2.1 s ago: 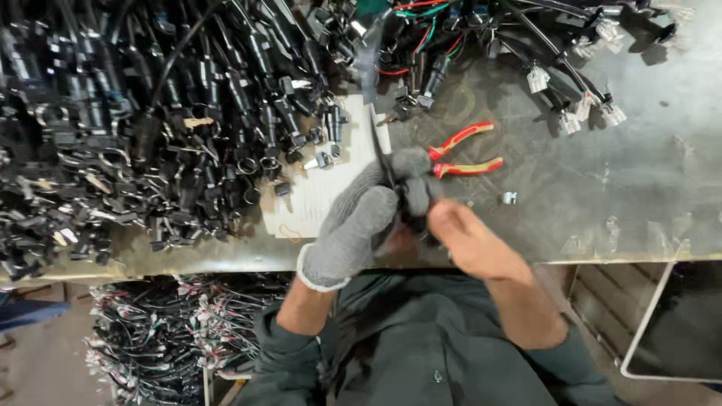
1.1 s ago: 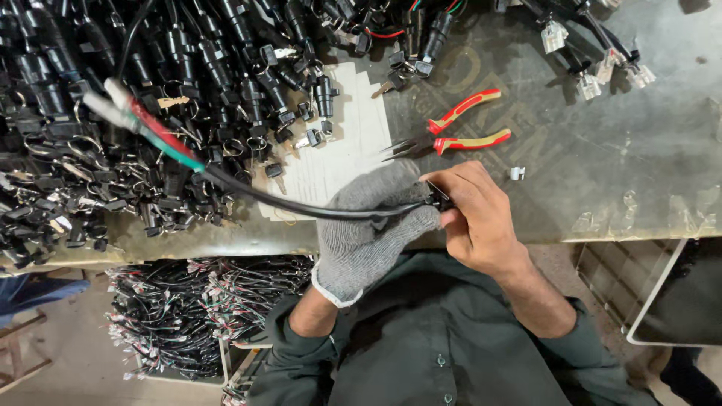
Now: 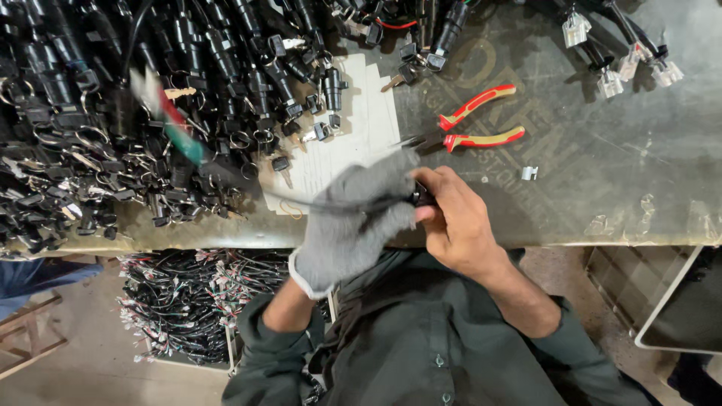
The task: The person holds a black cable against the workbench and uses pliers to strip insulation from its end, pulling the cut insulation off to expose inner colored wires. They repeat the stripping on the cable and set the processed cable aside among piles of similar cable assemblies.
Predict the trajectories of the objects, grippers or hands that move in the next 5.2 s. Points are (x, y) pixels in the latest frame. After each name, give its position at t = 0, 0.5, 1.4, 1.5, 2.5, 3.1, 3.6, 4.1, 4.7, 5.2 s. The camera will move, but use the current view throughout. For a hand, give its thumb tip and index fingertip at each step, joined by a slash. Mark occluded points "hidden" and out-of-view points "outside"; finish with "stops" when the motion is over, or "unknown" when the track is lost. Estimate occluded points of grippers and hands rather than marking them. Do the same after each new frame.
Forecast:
red and yellow needle-nose pliers: (459, 130) (459, 130) (459, 130) (459, 130) (459, 130) (459, 130) (459, 130) (467, 135) (445, 193) (443, 195)
black cable with ignition switch: (333, 208) (333, 179) (333, 167) (338, 173) (386, 134) (338, 175) (408, 117) (445, 130) (471, 152) (442, 146)
left hand: (415, 213)/(409, 157) (400, 212)/(376, 135) (398, 200)/(368, 124) (401, 203)/(367, 126) (414, 210)/(408, 156) (410, 238)/(420, 220) (403, 178)/(415, 144) (392, 197)/(410, 179) (396, 224)/(389, 169) (424, 227)/(385, 165)
right hand: (417, 201)/(418, 176) (408, 208)/(415, 178) (408, 199)/(411, 170) (404, 202)/(410, 173) (422, 202)/(409, 200) (421, 238)/(396, 222) (430, 185)/(434, 158) (460, 158)/(480, 127) (415, 182)/(444, 172) (432, 200)/(441, 171)

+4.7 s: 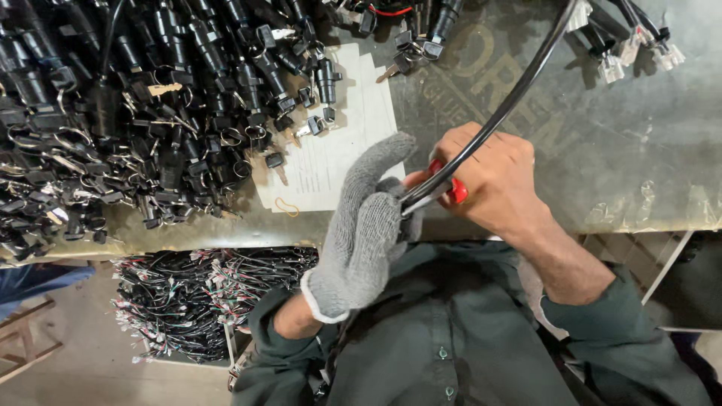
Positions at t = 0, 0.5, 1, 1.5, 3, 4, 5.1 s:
red and yellow needle-nose pliers: (446, 186) (444, 189) (457, 193) (452, 197) (466, 126) stops
black cable with ignition switch: (474, 144) (443, 139) (455, 136) (479, 167) hidden hidden hidden
black cable with ignition switch: hidden hidden hidden hidden hidden (396, 235) (340, 170)
left hand: (398, 220)/(388, 163) (426, 222)/(385, 159) (399, 214)/(392, 165) (433, 248)/(425, 173) (331, 148)/(291, 92) (291, 235)/(355, 224) (393, 182)/(395, 151)
right hand: (414, 176)/(445, 165) (433, 193)/(442, 164) (447, 191)/(465, 180) (415, 196)/(446, 184) outside (392, 242)/(412, 232) (410, 196)/(403, 165)

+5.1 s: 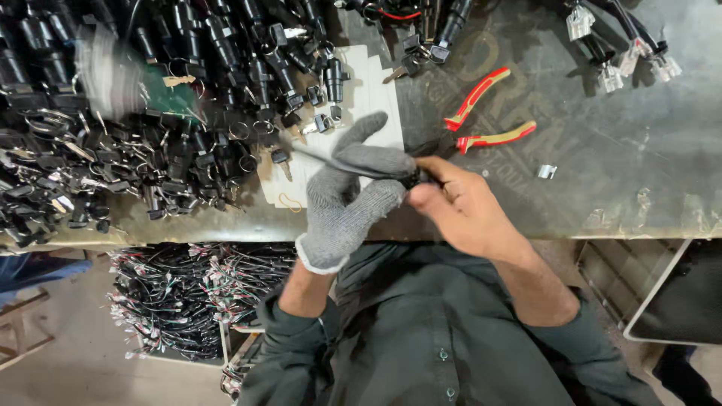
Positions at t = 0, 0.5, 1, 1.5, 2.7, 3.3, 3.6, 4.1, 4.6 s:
red and yellow needle-nose pliers: (469, 129) (469, 129) (469, 129) (469, 129) (492, 119) (440, 191) (443, 194) (458, 205) (450, 203)
black cable with ignition switch: (344, 167) (327, 188) (392, 131) (368, 181) (442, 135) (461, 162) (432, 147) (464, 146) (468, 160)
left hand: (396, 180)/(399, 150) (410, 212)/(391, 185) (417, 191)/(370, 129) (424, 252)/(433, 221) (401, 208)/(425, 183) (408, 239)/(397, 162) (424, 236)/(391, 168) (415, 221)/(403, 178) (429, 253)/(425, 178)
right hand: (412, 196)/(405, 166) (434, 194)/(423, 168) (436, 187)/(428, 180) (427, 232)/(428, 223) (498, 125)/(485, 116) (413, 180)/(443, 169) (437, 199)/(441, 171) (446, 210)/(462, 193) (424, 199)/(439, 184)

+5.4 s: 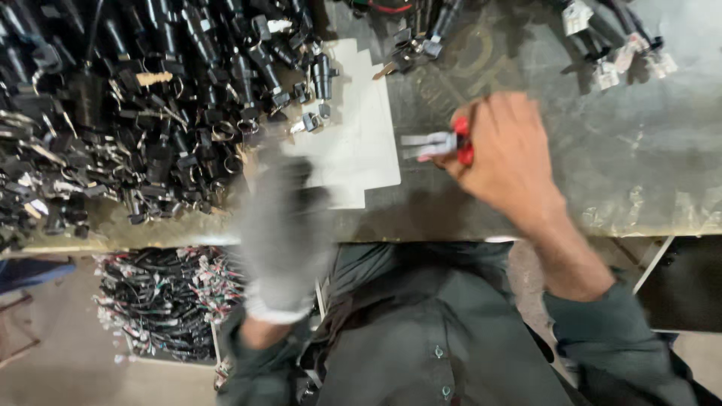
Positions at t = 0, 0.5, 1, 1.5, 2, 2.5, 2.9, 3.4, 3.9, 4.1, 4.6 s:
red and yellow needle-nose pliers: (459, 142) (483, 118) stops
black cable with ignition switch: hidden hidden (492, 119) (362, 251) (441, 246) (555, 249) (349, 148) (308, 187) (323, 163) (319, 167) (338, 141)
left hand: (327, 188)/(289, 145) (306, 118)/(258, 61) (436, 206)/(441, 190) (363, 189)/(382, 184) (450, 327)/(463, 301) (465, 262)/(471, 243) (367, 165)/(379, 136) (392, 215)/(352, 152) (406, 202)/(389, 150) (402, 205)/(385, 154) (406, 194)/(374, 126)
right hand: (439, 162)/(464, 126) outside (499, 127)/(481, 91) (401, 263)/(399, 240) (524, 279)/(466, 247) outside (403, 188)/(388, 162) (416, 202)/(416, 169) (415, 201)/(419, 172) (410, 206)/(417, 172) (419, 190)/(415, 174)

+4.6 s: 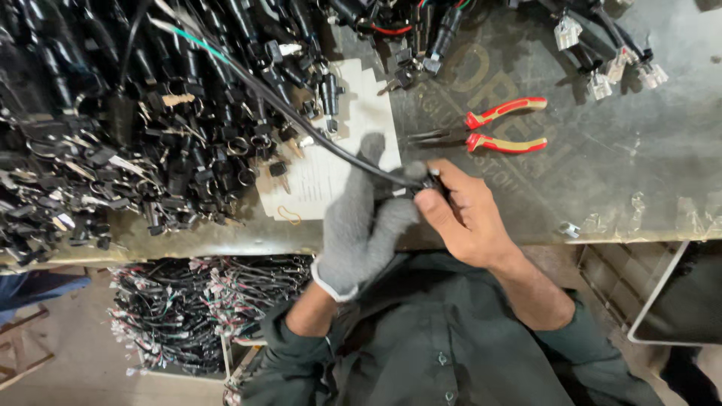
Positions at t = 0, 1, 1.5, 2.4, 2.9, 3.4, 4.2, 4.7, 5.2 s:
red and yellow needle-nose pliers: (482, 130) (482, 130) (482, 130) (445, 192) (444, 198) (458, 201) (460, 210) (448, 158) (463, 111)
black cable with ignition switch: (344, 155) (409, 136) (356, 109) (464, 141) (443, 147) (470, 142) (490, 174) (315, 155) hidden
left hand: (409, 203)/(378, 139) (419, 206)/(432, 194) (374, 172)/(381, 145) (406, 245)/(398, 192) (429, 233)/(401, 170) (410, 216)/(404, 166) (434, 259)/(440, 190) (350, 189)/(333, 146) (343, 160)/(310, 112)
right hand: (422, 200)/(418, 185) (430, 217)/(413, 197) (429, 187)/(457, 121) (413, 189)/(442, 172) (434, 202)/(433, 179) (451, 204)/(463, 188) (411, 199)/(438, 192) (424, 182)/(460, 141) outside

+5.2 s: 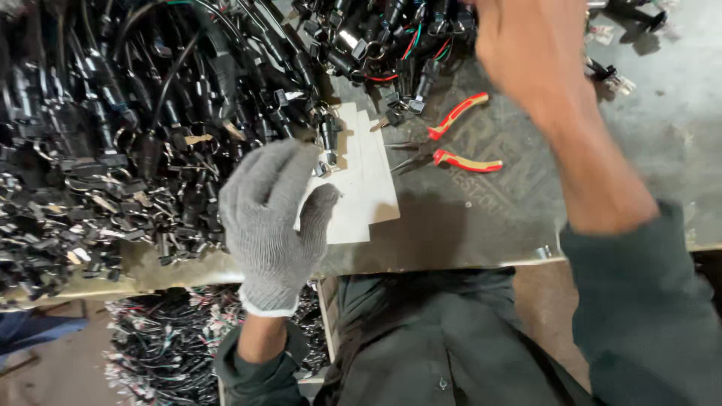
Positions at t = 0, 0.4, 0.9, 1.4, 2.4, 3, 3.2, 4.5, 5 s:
black cable with ignition switch: hidden (421, 164) (375, 297) (417, 237) (335, 216) (335, 189) (334, 180) (347, 196) (378, 146)
left hand: (340, 185)/(311, 145) (425, 241)/(435, 234) (386, 247)/(407, 201) (422, 269)/(425, 241) (390, 221)/(386, 197) (415, 222)/(377, 175) (411, 220)/(390, 173) (413, 247)/(417, 221) (396, 213)/(405, 194)
right hand: (494, 35)/(480, 42) (428, 187)/(427, 167) (381, 309)/(379, 293) (411, 271)/(418, 230) (417, 230)/(416, 198) (431, 223)/(418, 195) (429, 224)/(419, 194) (413, 240)/(425, 240) (408, 216)/(405, 194)

